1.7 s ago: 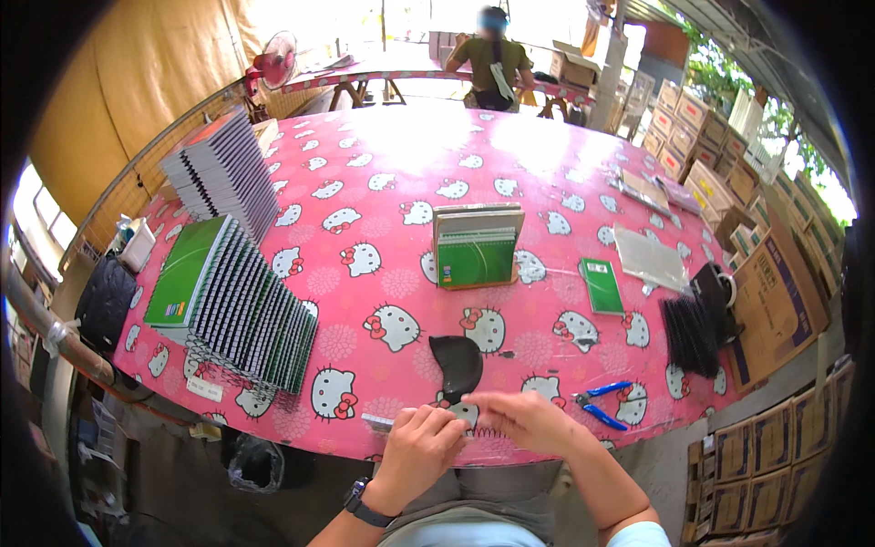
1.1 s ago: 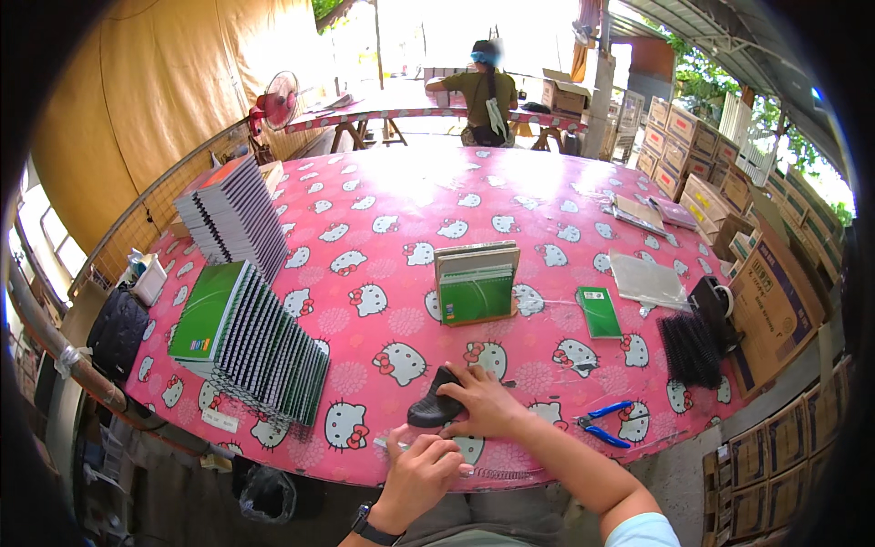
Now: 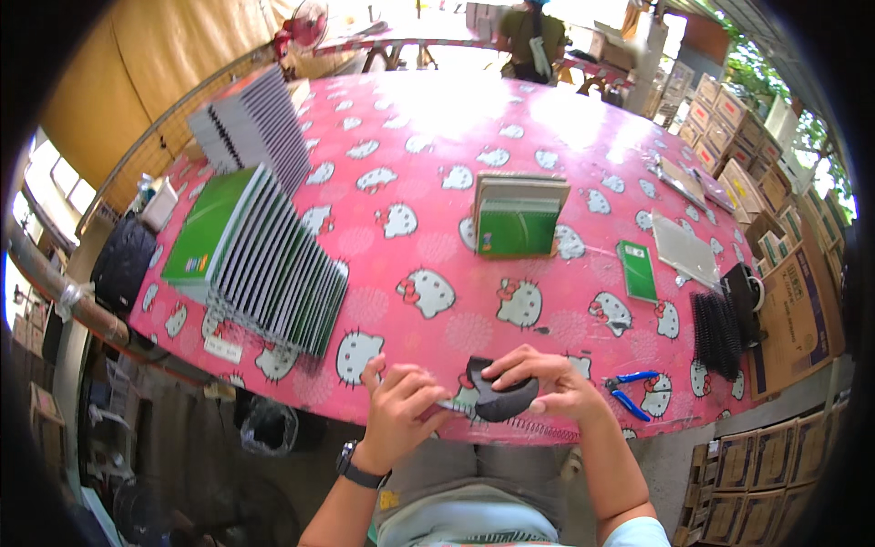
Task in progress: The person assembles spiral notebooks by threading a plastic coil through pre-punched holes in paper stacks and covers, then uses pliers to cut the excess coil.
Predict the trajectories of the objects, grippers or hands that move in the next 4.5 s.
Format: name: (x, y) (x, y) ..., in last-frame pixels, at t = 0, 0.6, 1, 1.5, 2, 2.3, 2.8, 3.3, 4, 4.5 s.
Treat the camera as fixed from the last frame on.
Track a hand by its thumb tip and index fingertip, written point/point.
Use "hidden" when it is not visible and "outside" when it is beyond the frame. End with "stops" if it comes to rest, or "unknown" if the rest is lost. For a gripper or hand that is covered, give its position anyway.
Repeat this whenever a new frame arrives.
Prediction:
black rubber pad: (500, 391) (489, 403) (491, 384) (492, 351) (504, 360) stops
green notebook: (444, 403) (433, 395) (443, 413) (445, 407) (443, 399) (443, 400) (406, 400) (212, 205) (209, 220) (209, 220)
black spiral coil: (513, 424) (490, 430) (476, 425) (465, 415) (442, 384) (444, 388) (409, 395) (244, 207) (230, 226) (230, 226)
left hand: (451, 413)/(447, 395) (451, 409)/(393, 348) (448, 419)/(419, 393) (451, 416)/(421, 392) (454, 395)/(432, 379) (449, 395)/(431, 384) (429, 405)/(401, 378) (183, 242)/(159, 219) (130, 292)/(146, 249) (295, 432)/(278, 415)
right hand: (520, 414)/(495, 385) (517, 414)/(486, 397) (513, 413)/(494, 397) (492, 384)/(490, 353) (448, 399)/(444, 377) (445, 403)/(449, 378) (418, 405)/(417, 390) (260, 123)/(262, 122) (331, 169)/(326, 153) (547, 233)/(555, 229)

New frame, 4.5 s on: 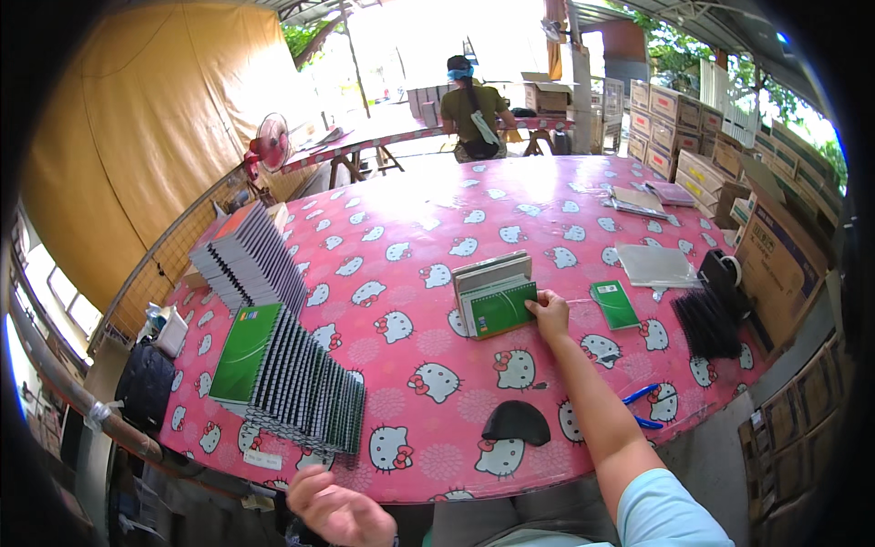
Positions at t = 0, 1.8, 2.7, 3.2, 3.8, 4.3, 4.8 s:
green notebook: (503, 309) (485, 457) (477, 466) (477, 466) (475, 472) (476, 467) (471, 465)
black spiral coil: hidden hidden (514, 445) (548, 454) (546, 471) (539, 461) (546, 474)
left hand: (351, 502)/(335, 491) (484, 465)/(500, 451) (506, 468)/(510, 450) (503, 468)/(508, 456) (502, 475)/(507, 465) (503, 468)/(507, 456) (527, 481)/(519, 467)
right hand: (527, 302)/(533, 295) (675, 328)/(683, 320) (523, 436)/(520, 415) (554, 456)/(538, 445) (546, 471)/(527, 468) (539, 467)/(528, 449) (515, 457)/(486, 429)

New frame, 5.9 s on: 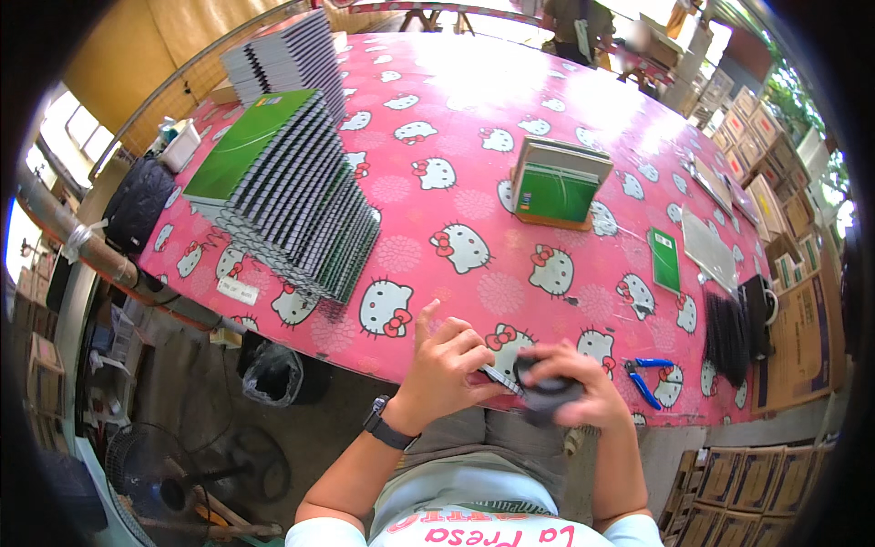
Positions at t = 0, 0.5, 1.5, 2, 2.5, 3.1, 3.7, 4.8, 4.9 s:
black rubber pad: (545, 391) (538, 366) (541, 317) stops
green notebook: (481, 369) (474, 351) (489, 366) (489, 362) (480, 363) (464, 371) (400, 341) (242, 138) (242, 138)
black spiral coil: (522, 401) (537, 392) (496, 367) (496, 359) (489, 359) (468, 366) (400, 320) (270, 141) (270, 141)
left hand: (499, 388)/(487, 369) (485, 361)/(459, 303) (498, 375)/(491, 355) (499, 369)/(487, 348) (491, 364)/(475, 349) (473, 371)/(456, 355) (419, 352)/(376, 287) (194, 169)/(201, 146) (158, 220)/(150, 188)
right hand: (556, 419)/(533, 375) (541, 397)/(525, 358) (471, 396)/(512, 313) (491, 374)/(495, 342) (482, 374)/(489, 351) (459, 384)/(467, 362) (429, 336)/(425, 307) (312, 107)/(330, 93) (402, 150)/(405, 125)

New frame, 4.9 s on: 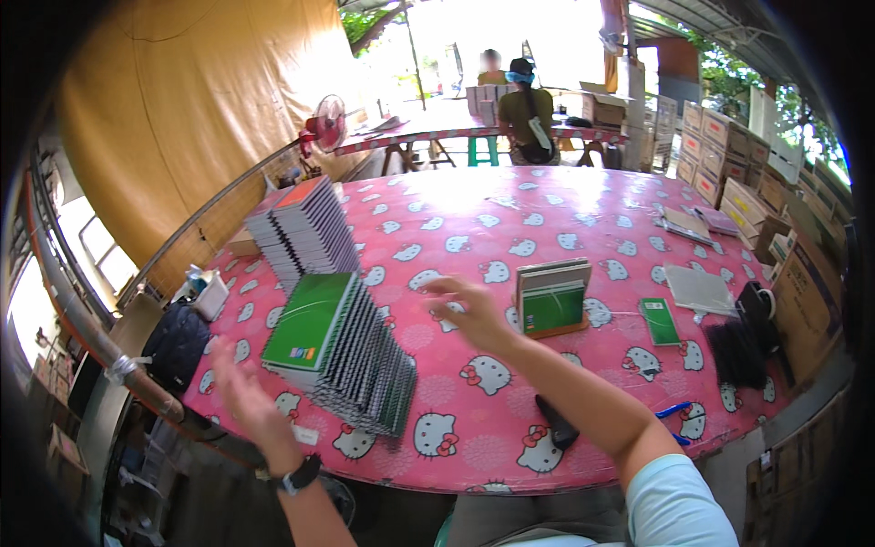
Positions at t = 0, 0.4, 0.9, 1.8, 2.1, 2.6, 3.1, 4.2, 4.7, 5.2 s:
black rubber pad: (558, 423) (558, 423) (558, 423) (558, 423) (558, 423) (558, 423) (558, 423) (545, 413) (585, 434) (575, 428)
green notebook: (552, 308) (546, 312) (538, 440) (532, 459) (531, 461) (522, 457) (523, 461) (524, 459) (520, 460) (530, 460)
black spiral coil: hidden hidden hidden hidden (719, 346) (601, 444) (588, 462) (599, 471) (576, 470) (572, 466)
left hand: (236, 373)/(220, 344) (287, 485)/(268, 467) (530, 446)/(503, 418) (546, 468)/(563, 454) (551, 467)/(561, 457) (549, 462)/(556, 451) (548, 466)/(558, 456) (575, 472)/(572, 458) (548, 473)/(542, 461) (545, 469)/(530, 418)
right hand: (428, 307)/(426, 286) (566, 305)/(577, 298) (572, 436)/(584, 424) (719, 347)/(721, 346) (722, 339)/(725, 326) (596, 451)/(588, 438) (588, 466)/(574, 454) (554, 440)/(546, 408) (599, 448)/(598, 435) (585, 446)/(587, 424)

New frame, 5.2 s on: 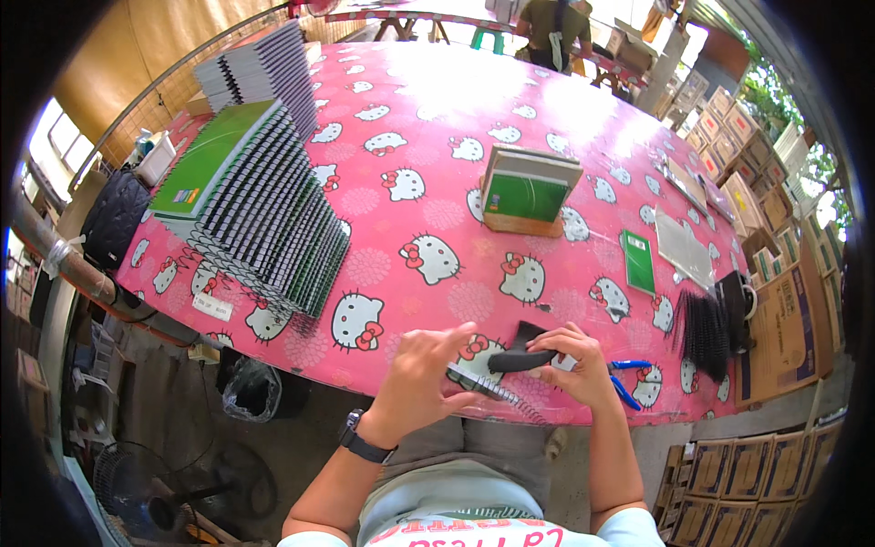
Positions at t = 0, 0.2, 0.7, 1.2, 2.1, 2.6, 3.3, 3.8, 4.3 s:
black rubber pad: (522, 351) (508, 380) (500, 367) (520, 306) (519, 316) stops
green notebook: (461, 377) (445, 368) (445, 371) (473, 381) (449, 385) (414, 383) (204, 152) (219, 148) (208, 151)
black spiral coil: (510, 399) (520, 408) (508, 403) (476, 377) (452, 383) (410, 383) (224, 153) (246, 148) (233, 153)
left hand: (477, 393)/(470, 326) (460, 382)/(434, 315) (458, 383)/(441, 364) (463, 379)/(447, 360) (459, 380)/(445, 369) (450, 386)/(426, 368) (177, 156)/(167, 151) (149, 174)/(190, 151) (219, 416)/(208, 370)
right hand: (529, 376)/(536, 349) (522, 400)/(519, 371) (516, 393)/(511, 366) (513, 375)/(512, 337) (445, 394)/(453, 368) (438, 390)/(427, 370) (288, 74)/(287, 75) (301, 85)/(302, 78) (543, 202)/(567, 197)

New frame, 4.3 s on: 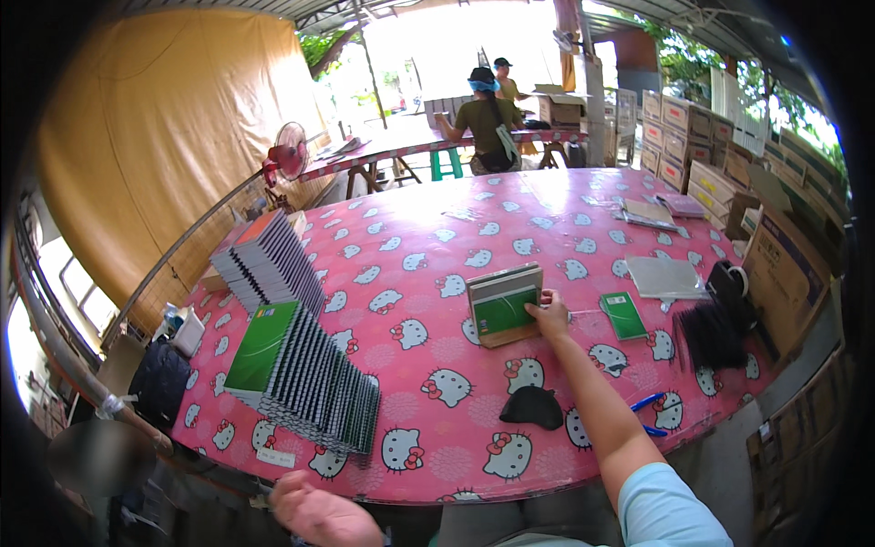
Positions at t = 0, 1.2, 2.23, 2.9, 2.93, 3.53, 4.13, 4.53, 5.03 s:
black rubber pad: (532, 408) (532, 408) (532, 408) (532, 408) (532, 408) (532, 408) (532, 408) (528, 428) (520, 426)
green notebook: (506, 312) (486, 455) (482, 461) stops
black spiral coil: hidden hidden hidden (555, 442) (554, 442) (554, 448) (559, 454) (540, 472) (546, 468)
left hand: (308, 520)/(295, 491) (466, 464)/(450, 448) (494, 470)/(509, 456) (514, 462)/(511, 451) (513, 462)/(511, 451) (515, 462)/(512, 449) (528, 467)/(523, 453) (530, 469)/(522, 453) (513, 472)/(512, 461)
right hand: (527, 304)/(545, 290) (506, 442)/(509, 432) (678, 330)/(682, 331) (556, 450)/(540, 434) (554, 451)/(540, 436) (551, 451)/(543, 444) (542, 423)/(529, 405) (547, 439)/(525, 417) (522, 457)/(508, 423)

